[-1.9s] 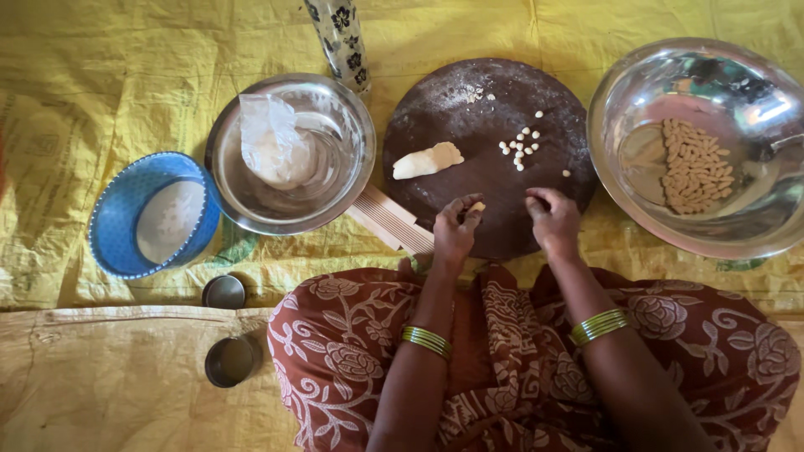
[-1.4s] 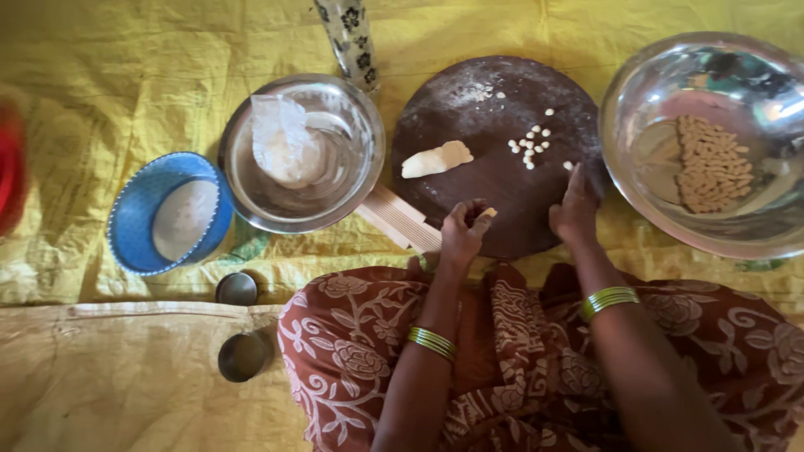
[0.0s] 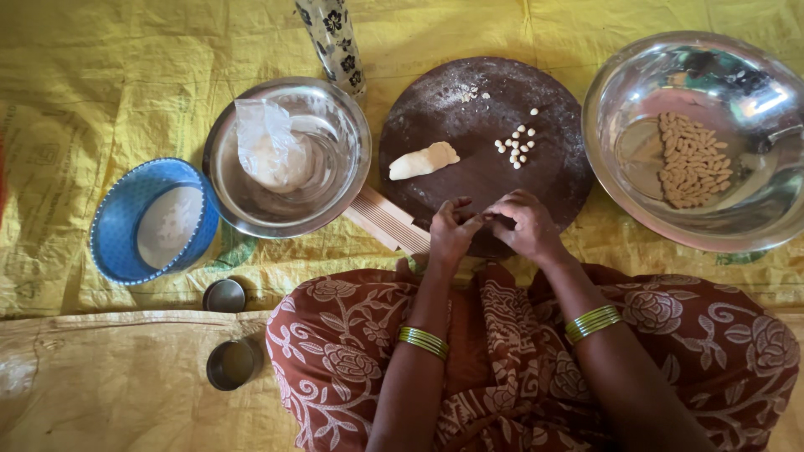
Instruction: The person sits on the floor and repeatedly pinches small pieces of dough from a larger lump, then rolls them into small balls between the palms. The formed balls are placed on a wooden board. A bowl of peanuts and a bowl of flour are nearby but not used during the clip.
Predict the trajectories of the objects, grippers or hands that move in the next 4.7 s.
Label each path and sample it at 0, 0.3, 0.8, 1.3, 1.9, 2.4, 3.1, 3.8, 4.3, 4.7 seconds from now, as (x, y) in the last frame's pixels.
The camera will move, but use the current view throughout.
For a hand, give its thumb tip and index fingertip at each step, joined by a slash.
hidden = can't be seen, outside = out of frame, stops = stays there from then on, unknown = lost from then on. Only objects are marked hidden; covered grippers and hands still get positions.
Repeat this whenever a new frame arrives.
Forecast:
tiny dough ball: hidden hidden (508, 200) (517, 200) (525, 197) (532, 198) (541, 199) hidden hidden hidden
right hand: (489, 222)/(489, 211) (491, 222)/(493, 213) (509, 202)/(508, 194) (514, 201)/(514, 194) (521, 198)/(526, 194) (532, 193)/(528, 182) (534, 199)/(538, 193) (489, 217)/(489, 198) (491, 217)/(490, 207) (493, 222)/(489, 213)

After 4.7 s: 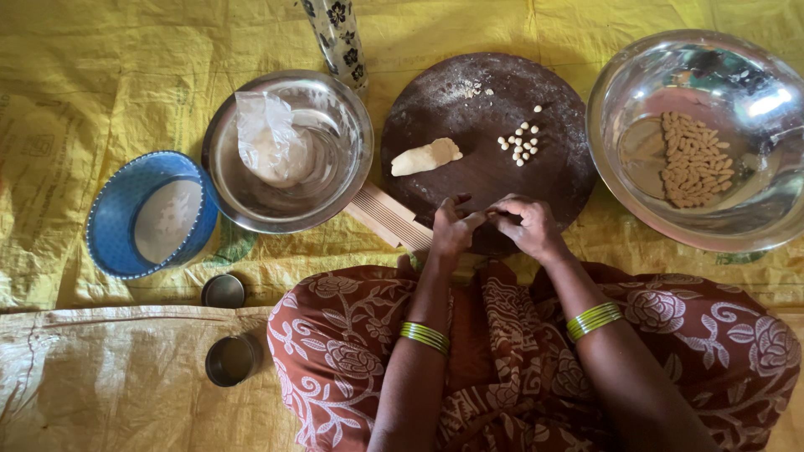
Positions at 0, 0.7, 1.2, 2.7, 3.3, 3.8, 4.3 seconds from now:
right hand: (495, 219)/(490, 210) (504, 220)/(496, 222) (495, 216)/(497, 212) (521, 196)/(516, 194) (524, 195)/(520, 197) (524, 192)/(537, 197) (537, 199)/(533, 189)

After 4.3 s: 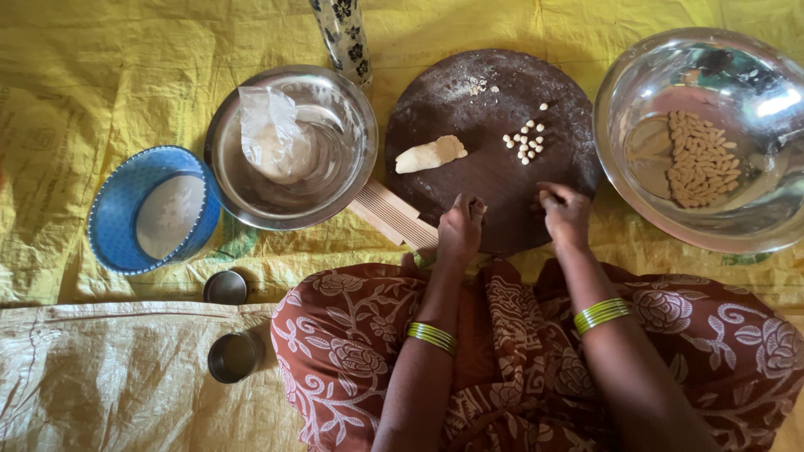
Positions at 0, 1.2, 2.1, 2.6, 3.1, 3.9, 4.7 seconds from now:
tiny dough ball: hidden hidden hidden (497, 208) (518, 201) hidden hidden
left hand: (480, 203)/(477, 207) (483, 207)/(474, 195) (483, 218)/(459, 199) (482, 214)/(464, 199) stops
right hand: (542, 195)/(538, 185) (492, 218)/(491, 203) (495, 227)/(498, 218) (497, 212)/(495, 209) (508, 205)/(507, 200) (519, 201)/(514, 191) (522, 193)/(525, 196)

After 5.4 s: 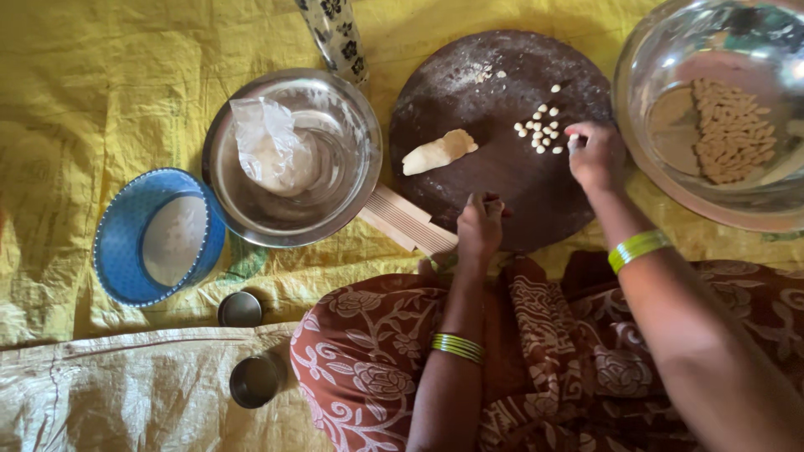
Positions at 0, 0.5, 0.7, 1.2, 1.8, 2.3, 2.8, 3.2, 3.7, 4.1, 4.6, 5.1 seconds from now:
left hand: (497, 200)/(494, 197) (505, 197)/(500, 194) (512, 201)/(504, 193) (514, 211)/(510, 202) (513, 221)/(512, 216) (512, 222)/(505, 216) (497, 215)/(487, 202) stops
right hand: (575, 137)/(569, 130) (555, 165)/(548, 155) (531, 212)/(526, 189) (525, 222)/(523, 207) (526, 223)/(528, 214) (535, 208)/(534, 201) (546, 200)/(542, 192) (539, 206)/(539, 198) (540, 199)/(540, 197) (534, 207)/(540, 205) (540, 205)/(536, 193) (545, 193)/(551, 205)

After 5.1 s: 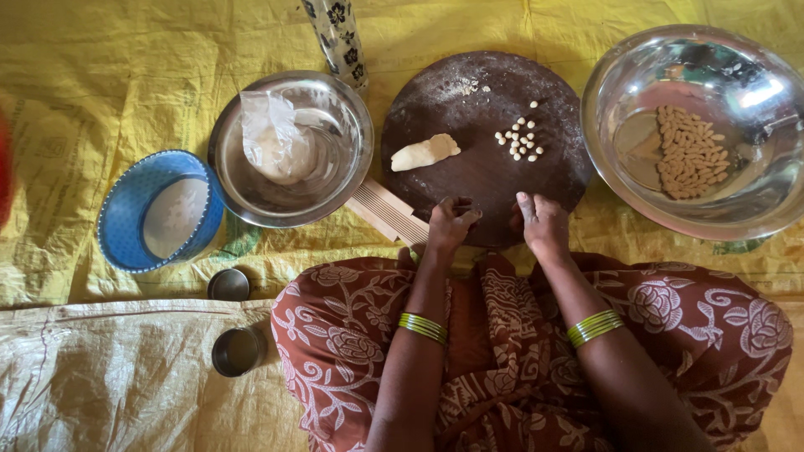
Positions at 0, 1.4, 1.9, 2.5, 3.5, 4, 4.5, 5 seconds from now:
right hand: (520, 198)/(526, 210) (511, 210)/(510, 201) (512, 208)/(514, 202) (502, 223)/(512, 220) (498, 228)/(512, 219) (516, 202)/(517, 183) (490, 226)/(486, 208) (490, 224)/(488, 210)

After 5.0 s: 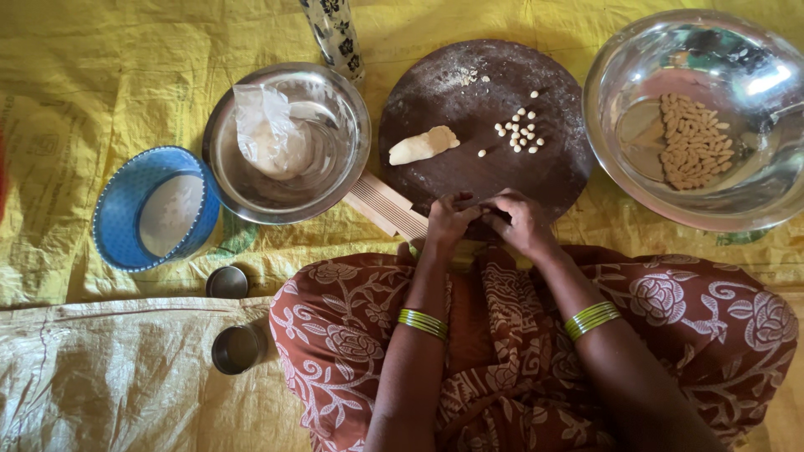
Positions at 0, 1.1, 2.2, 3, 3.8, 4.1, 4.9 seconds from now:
right hand: (489, 217)/(487, 203) (490, 218)/(495, 208) (512, 202)/(510, 187) (505, 199)/(508, 197) (500, 204)/(501, 196) (504, 200)/(510, 203) (494, 204)/(506, 206)

